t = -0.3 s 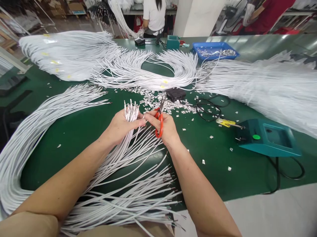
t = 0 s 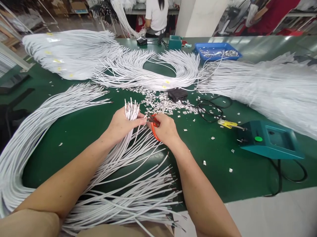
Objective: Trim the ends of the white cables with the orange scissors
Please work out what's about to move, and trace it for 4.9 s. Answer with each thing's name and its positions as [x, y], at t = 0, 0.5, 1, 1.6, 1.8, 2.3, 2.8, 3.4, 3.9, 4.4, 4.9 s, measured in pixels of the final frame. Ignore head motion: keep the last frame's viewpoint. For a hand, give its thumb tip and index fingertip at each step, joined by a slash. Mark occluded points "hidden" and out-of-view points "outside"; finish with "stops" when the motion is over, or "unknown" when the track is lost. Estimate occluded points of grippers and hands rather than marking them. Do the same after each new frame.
orange-handled scissors: [154, 124] [153, 124] [163, 120] [170, 117] [164, 120] [164, 119] [160, 124] [154, 124] [163, 119] [162, 120] [160, 120]
left hand: [147, 120]/[141, 115] [146, 120]/[141, 115] [146, 121]/[142, 116] [149, 123]/[148, 120] [149, 125]/[145, 119] [149, 121]/[142, 121] [146, 120]/[142, 116] [146, 120]/[142, 117] stops
right hand: [150, 122]/[153, 127] [150, 122]/[154, 128] [149, 115]/[149, 114] [161, 110]/[160, 109] [152, 113]/[150, 113] [149, 115]/[148, 114] [149, 119]/[152, 122] [150, 123]/[154, 128] [151, 116]/[149, 116] [150, 116]/[152, 118] [149, 113]/[149, 118]

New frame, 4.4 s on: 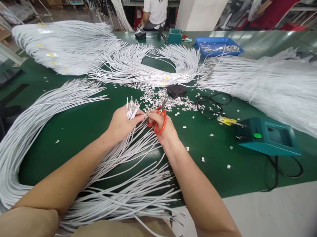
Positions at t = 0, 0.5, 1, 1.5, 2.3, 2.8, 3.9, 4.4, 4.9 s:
orange-handled scissors: [160, 117] [159, 116] [160, 117] [152, 120] [159, 118] [168, 114] [151, 121] [155, 121] [161, 116]
left hand: [145, 116]/[143, 115] [149, 117]/[141, 116] [145, 117]/[142, 110] [145, 115]/[145, 107] [146, 117]/[146, 109] [146, 116]/[144, 112] [145, 116]/[138, 112] [144, 115]/[139, 113] [146, 117]/[141, 114]
right hand: [149, 113]/[150, 114] [147, 109]/[147, 114] [150, 111]/[149, 116] [154, 118]/[156, 122] [148, 113]/[151, 120] [159, 105]/[158, 106] [150, 119]/[153, 125] [149, 118]/[151, 121] [149, 112]/[148, 112]

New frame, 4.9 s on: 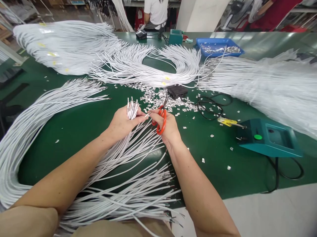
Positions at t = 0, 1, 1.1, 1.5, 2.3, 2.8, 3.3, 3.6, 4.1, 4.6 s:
orange-handled scissors: [162, 117] [161, 117] [161, 118] [157, 122] [154, 123] [162, 117] [160, 118] [164, 116] [165, 116] [162, 117]
right hand: [149, 112]/[149, 113] [147, 112]/[147, 115] [146, 113]/[146, 115] [148, 118]/[153, 123] [148, 120]/[151, 124] [147, 113]/[148, 113] [146, 113]/[146, 114] [151, 109]/[150, 113] [154, 109]/[152, 110] [147, 113]/[146, 112]

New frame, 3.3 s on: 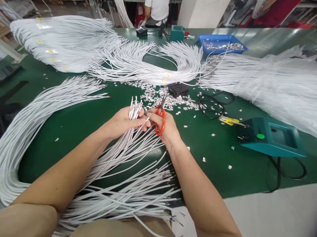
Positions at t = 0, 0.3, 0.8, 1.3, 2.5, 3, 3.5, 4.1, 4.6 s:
orange-handled scissors: [160, 117] [165, 115] [166, 114] [163, 116] [156, 121] [161, 116] [168, 114] [162, 120] [124, 138]
bunch of white cables: [133, 117] [132, 115] [133, 116] [131, 115] [129, 113] [132, 115] [132, 116] [120, 112] [73, 121]
left hand: [150, 120]/[141, 118] [148, 117]/[140, 114] [142, 120]/[142, 113] [148, 117]/[141, 116] [145, 115]/[139, 111] [146, 117]/[141, 114] [143, 121]/[145, 116] [131, 123]/[133, 113] [72, 109]/[78, 106]
right hand: [146, 112]/[146, 113] [151, 107]/[150, 111] [155, 107]/[152, 108] [147, 111]/[146, 110] [149, 118]/[151, 121] [148, 111]/[148, 112] [161, 106]/[161, 108] [142, 115]/[145, 114] [120, 139]/[118, 134]

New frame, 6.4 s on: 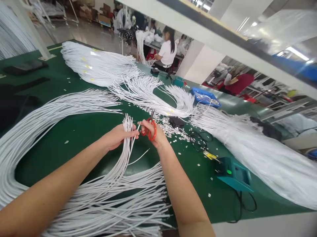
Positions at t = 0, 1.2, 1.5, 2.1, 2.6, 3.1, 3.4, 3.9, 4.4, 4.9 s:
orange-handled scissors: [151, 127] [140, 140] [141, 140] [152, 136] [152, 135] [153, 137] [154, 137] [144, 140] [143, 141] [152, 138]
left hand: [139, 132]/[135, 132] [138, 134]/[134, 130] [138, 135]/[135, 131] [139, 137]/[136, 132] [144, 139]/[140, 134] [141, 144]/[138, 133] [143, 147]/[140, 138] [140, 136]/[134, 130] stops
right hand: [143, 120]/[141, 127] [138, 138]/[141, 142] [138, 137]/[141, 143] [142, 131]/[141, 132] [145, 130]/[144, 134] [146, 129]/[144, 129] [143, 132]/[142, 137] [139, 138]/[143, 142] [141, 138]/[143, 145] [144, 132]/[142, 133]

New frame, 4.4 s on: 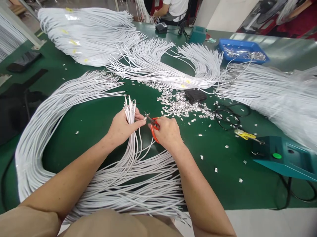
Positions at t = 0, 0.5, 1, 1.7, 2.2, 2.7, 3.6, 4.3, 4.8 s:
orange-handled scissors: [153, 126] [163, 122] [162, 120] [167, 120] [159, 124] [155, 126] [159, 124] [170, 121] [168, 121]
bunch of white cables: [130, 118] [131, 119] [134, 120] [133, 120] [133, 121] [132, 120] [132, 121] [137, 123] [136, 121]
left hand: [146, 121]/[140, 115] [146, 123]/[140, 115] [148, 123]/[142, 118] [148, 125]/[141, 119] [147, 124]/[147, 113] [146, 124]/[147, 115] [146, 125]/[146, 121] [151, 124]/[152, 118] [153, 123]/[147, 120]
right hand: [150, 123]/[155, 130] [151, 116]/[150, 117] [150, 118]/[150, 119] [156, 112]/[155, 114] [152, 119]/[151, 123] [157, 123]/[159, 127] [153, 122]/[158, 129] [161, 110]/[158, 111] [154, 116]/[155, 120]

